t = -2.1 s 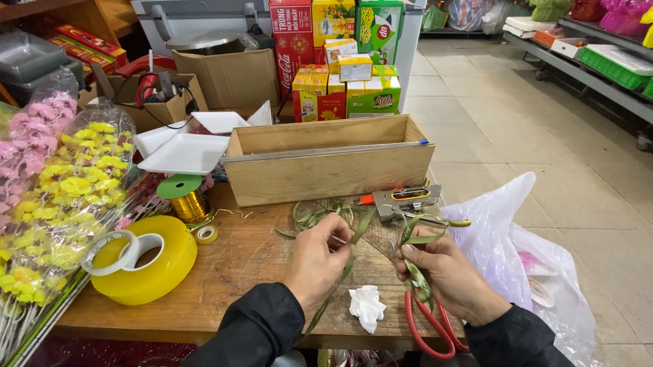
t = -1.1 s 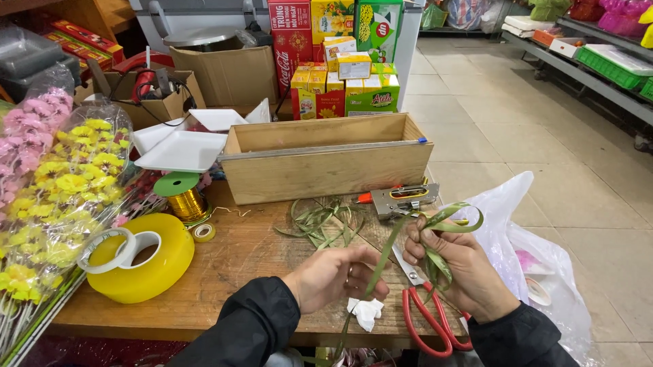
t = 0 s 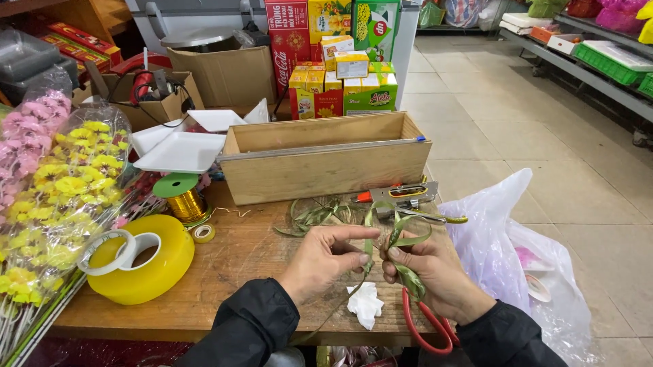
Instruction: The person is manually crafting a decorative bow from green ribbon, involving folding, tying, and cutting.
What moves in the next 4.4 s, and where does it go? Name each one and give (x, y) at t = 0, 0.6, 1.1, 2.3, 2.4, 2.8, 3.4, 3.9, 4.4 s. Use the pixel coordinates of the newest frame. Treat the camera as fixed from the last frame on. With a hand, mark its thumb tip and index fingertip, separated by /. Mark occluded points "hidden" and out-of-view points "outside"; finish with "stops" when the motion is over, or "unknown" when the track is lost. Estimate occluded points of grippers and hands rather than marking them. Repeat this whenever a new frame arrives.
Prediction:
green ribbon bow: (394, 245) (387, 250) (385, 248) (514, 209) (509, 206) (446, 214) (435, 226) (423, 234) (404, 243)
left hand: (368, 259)/(378, 235) (374, 264)/(382, 234) (374, 265)/(384, 230) (300, 212)/(290, 177) (322, 227)/(315, 198) (390, 237)/(407, 258) (402, 247)/(403, 298) (374, 248)/(370, 244) (374, 251)/(377, 236)
right hand: (388, 251)/(382, 248) (380, 256)/(375, 254) (379, 253)/(379, 247) (509, 203)/(520, 198) (503, 198)/(511, 194) (437, 211)/(441, 206) (418, 229)/(421, 220) (411, 239)/(410, 232) (396, 248)/(395, 244)

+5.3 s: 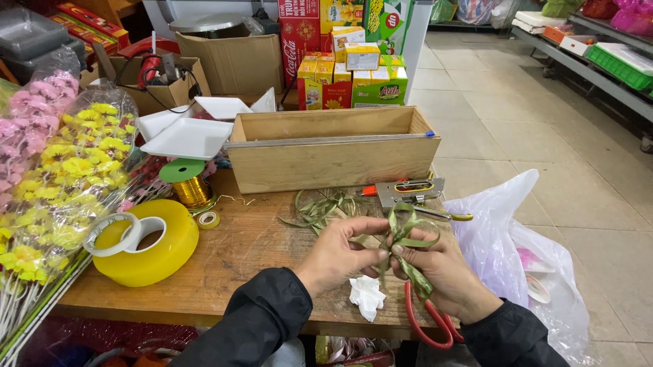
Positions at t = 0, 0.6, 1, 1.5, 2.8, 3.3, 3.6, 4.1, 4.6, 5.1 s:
green ribbon bow: (400, 243) (404, 239) (397, 250) (403, 240) (400, 244) (403, 240) (400, 243) (400, 242) (405, 246) (435, 233)
left hand: (387, 256)/(392, 225) (381, 227)/(379, 205) (342, 268)/(340, 248) (362, 238)/(361, 236) (385, 257)/(391, 224) (384, 252)/(391, 218) (386, 257)/(393, 222) (381, 257)/(393, 226) (371, 242)/(379, 221) (358, 261)/(369, 245)
right hand: (392, 251)/(389, 239) (394, 243)/(389, 235) (388, 258)/(376, 241) (393, 247)/(393, 245) (392, 243)/(385, 239) (394, 242)/(388, 236) (392, 244)/(388, 243) (387, 245)/(388, 239) (390, 251)/(388, 245) (426, 235)/(424, 228)

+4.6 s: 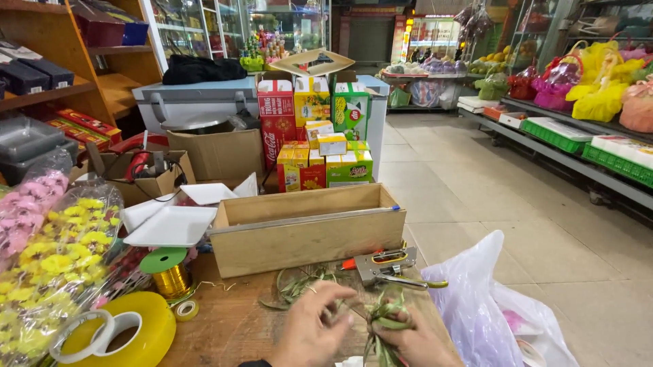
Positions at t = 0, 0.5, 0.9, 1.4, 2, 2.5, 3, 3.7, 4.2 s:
green ribbon bow: (384, 321) (409, 305) (399, 312) (390, 314) (384, 316) (381, 318) (416, 286) (446, 280) (399, 316)
left hand: (351, 319)/(357, 298) (340, 341)/(350, 323) (349, 322)/(357, 304) (366, 334)/(371, 300) (370, 333)/(373, 294) (369, 336)/(373, 299) (365, 335)/(360, 326) (335, 292)/(349, 307) (354, 320)/(352, 315)
right hand: (371, 327)/(369, 321) (402, 307)/(400, 300) (389, 314)/(387, 313) (380, 319)/(377, 304) (371, 316)/(373, 307) (369, 319)/(370, 302) (409, 290)/(405, 285) (435, 279)/(436, 275) (388, 321)/(388, 312)

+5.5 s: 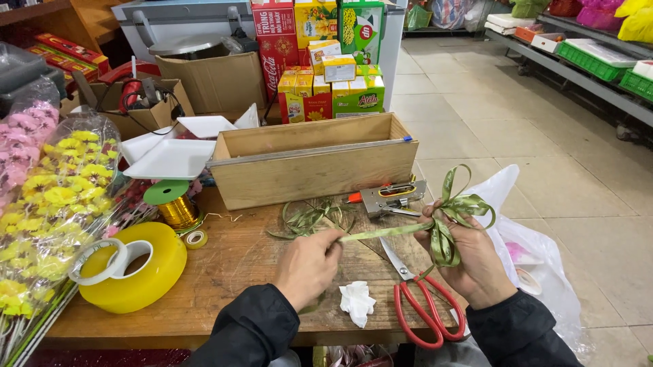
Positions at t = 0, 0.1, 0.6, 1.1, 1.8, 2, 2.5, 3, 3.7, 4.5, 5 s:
green ribbon bow: (447, 214) (448, 214) (426, 228) (391, 249) (387, 251) (385, 252) (384, 250) (388, 250) (388, 248) (419, 235) (414, 244)
left hand: (340, 243)/(345, 238) (331, 239)/(339, 229) (326, 223)/(331, 209) (362, 252)/(364, 243) (368, 258)/(374, 229) (366, 257)/(372, 229) (367, 261)/(372, 227) (373, 268)/(376, 228) (375, 271)/(377, 228) (352, 287)/(355, 282) (365, 247)/(358, 237)
right hand: (435, 214)/(437, 209) (437, 214)/(440, 208) (416, 229)/(413, 216) (381, 251)/(378, 245) (380, 249)/(370, 244) (377, 252)/(370, 249) (376, 251)/(370, 246) (374, 249)/(379, 237) (377, 246)/(377, 238) (428, 228)/(419, 219) (399, 241)/(398, 234)

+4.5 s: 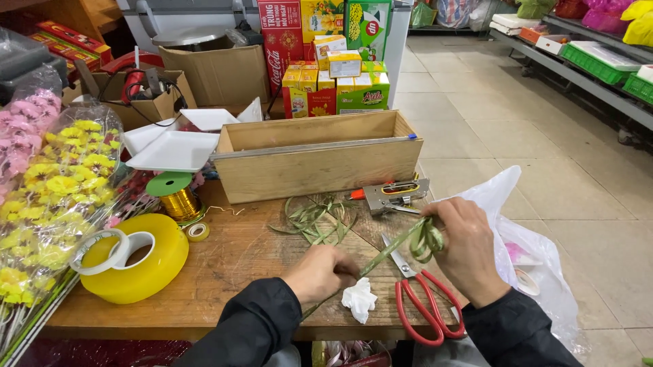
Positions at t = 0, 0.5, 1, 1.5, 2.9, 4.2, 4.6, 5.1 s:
green ribbon bow: (425, 233) (421, 242) (401, 246) (399, 246) (549, 190) (438, 227) (410, 244) (401, 248)
left hand: (356, 283)/(359, 278) (372, 243)/(365, 233) (377, 255)/(383, 224) (381, 260)/(386, 225) (232, 153)/(224, 128) (343, 220)/(342, 215) (364, 249)/(350, 242) (376, 264)/(380, 226)
right hand: (435, 226)/(426, 217) (405, 238)/(403, 232) (388, 242)/(386, 230) (387, 242)/(386, 233) (540, 182)/(550, 176) (422, 224)/(423, 221) (396, 243)/(392, 231) (385, 242)/(384, 236)

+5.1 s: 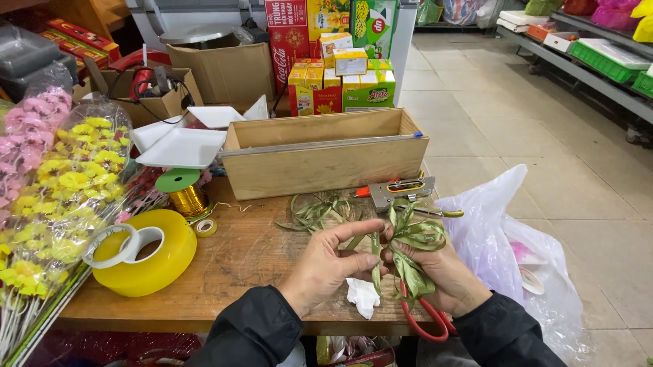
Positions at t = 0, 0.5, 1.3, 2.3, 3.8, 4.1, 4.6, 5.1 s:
left hand: (379, 260)/(383, 223) (383, 262)/(386, 221) (386, 264)/(387, 222) (361, 273)/(371, 248) (359, 254)/(370, 227) (372, 259)/(383, 224) (381, 262)/(387, 221) (379, 264)/(387, 224)
right hand: (389, 239)/(387, 233) (390, 240)/(389, 232) (390, 241)/(390, 227) (405, 246)/(401, 246) (399, 243)/(392, 236) (382, 247)/(384, 235) (385, 241)/(389, 227) (385, 242)/(384, 230)

